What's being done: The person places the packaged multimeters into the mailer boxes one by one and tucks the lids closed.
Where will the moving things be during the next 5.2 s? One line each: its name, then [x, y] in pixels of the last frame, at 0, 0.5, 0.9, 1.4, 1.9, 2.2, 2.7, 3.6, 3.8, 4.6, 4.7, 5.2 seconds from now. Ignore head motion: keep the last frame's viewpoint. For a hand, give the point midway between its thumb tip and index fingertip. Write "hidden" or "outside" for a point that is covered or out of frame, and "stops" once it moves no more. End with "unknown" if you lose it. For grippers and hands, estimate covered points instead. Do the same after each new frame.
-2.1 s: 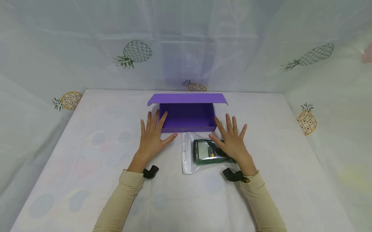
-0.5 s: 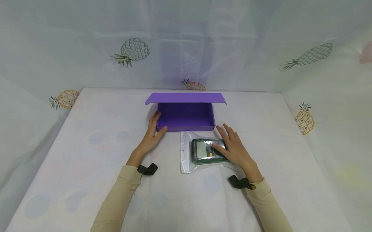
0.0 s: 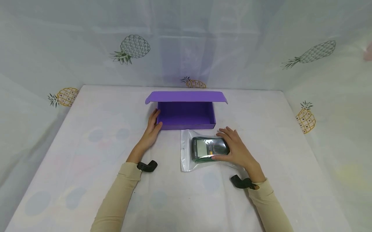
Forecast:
green multimeter in plastic bag: [209, 149] [210, 149] [209, 148] [210, 148] [212, 148] [212, 148] [211, 146] [208, 140] [208, 138] [207, 135] [207, 134] [205, 132]
right hand: [216, 148] [217, 152] [217, 152] [217, 152] [219, 151] [220, 151] [218, 149] [216, 143] [216, 142] [215, 138] [214, 138] [212, 136]

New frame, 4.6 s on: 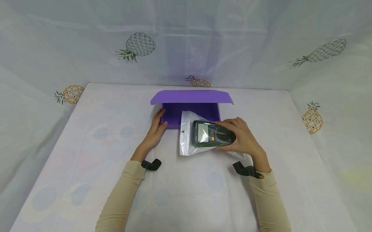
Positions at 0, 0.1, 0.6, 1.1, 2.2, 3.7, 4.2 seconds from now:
green multimeter in plastic bag: [212, 134] [212, 133] [210, 132] [209, 132] [205, 129] [200, 125] [196, 122]
right hand: [219, 138] [219, 137] [217, 136] [215, 136] [212, 133] [206, 128] [203, 125]

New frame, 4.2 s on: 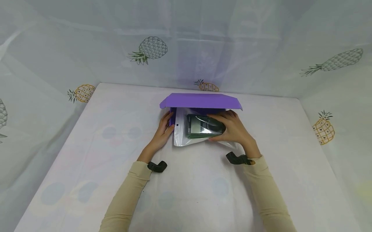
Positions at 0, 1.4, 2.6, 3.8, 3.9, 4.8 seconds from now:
green multimeter in plastic bag: [205, 126] [201, 122] [200, 119] [199, 117] stops
right hand: [211, 130] [207, 124] [207, 120] [206, 115] stops

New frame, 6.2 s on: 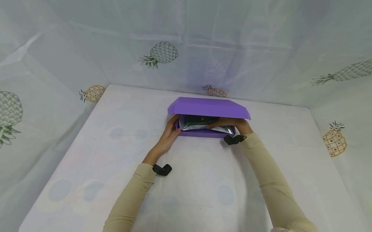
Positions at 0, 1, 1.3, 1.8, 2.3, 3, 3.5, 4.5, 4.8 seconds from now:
right hand: [211, 117] [210, 117] [210, 117] [210, 119] [212, 116] [214, 117] [215, 124] [224, 125] [229, 126]

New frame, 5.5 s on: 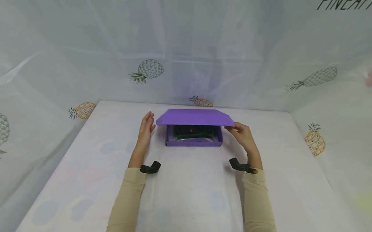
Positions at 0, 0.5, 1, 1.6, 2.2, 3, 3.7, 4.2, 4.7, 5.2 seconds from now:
purple mailer box: [195, 125] [195, 125] [194, 125] [194, 125] [195, 124] [195, 120] [195, 118] stops
left hand: [150, 115] [152, 107] [161, 113] [164, 115] [163, 113] [160, 106] [160, 105] [163, 104] [164, 103] [167, 106]
right hand: [229, 127] [239, 121] [232, 119] [230, 121] [232, 116] [230, 114] [228, 114] [228, 110] stops

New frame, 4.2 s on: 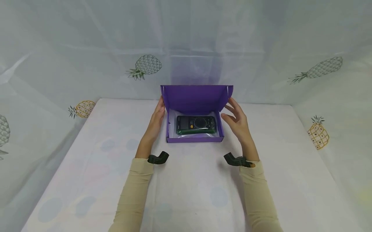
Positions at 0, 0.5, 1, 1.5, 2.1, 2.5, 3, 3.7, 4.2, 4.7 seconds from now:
purple mailer box: [195, 113] [196, 112] [195, 113] [195, 115] [195, 118] [196, 119] [196, 120] stops
left hand: [162, 101] [163, 99] [166, 102] [164, 106] [162, 107] [162, 109] [161, 111] [162, 107] [164, 111] [163, 119]
right hand: [228, 105] [227, 102] [228, 103] [234, 101] [234, 104] [234, 106] [234, 108] [233, 110] [232, 112] [231, 118]

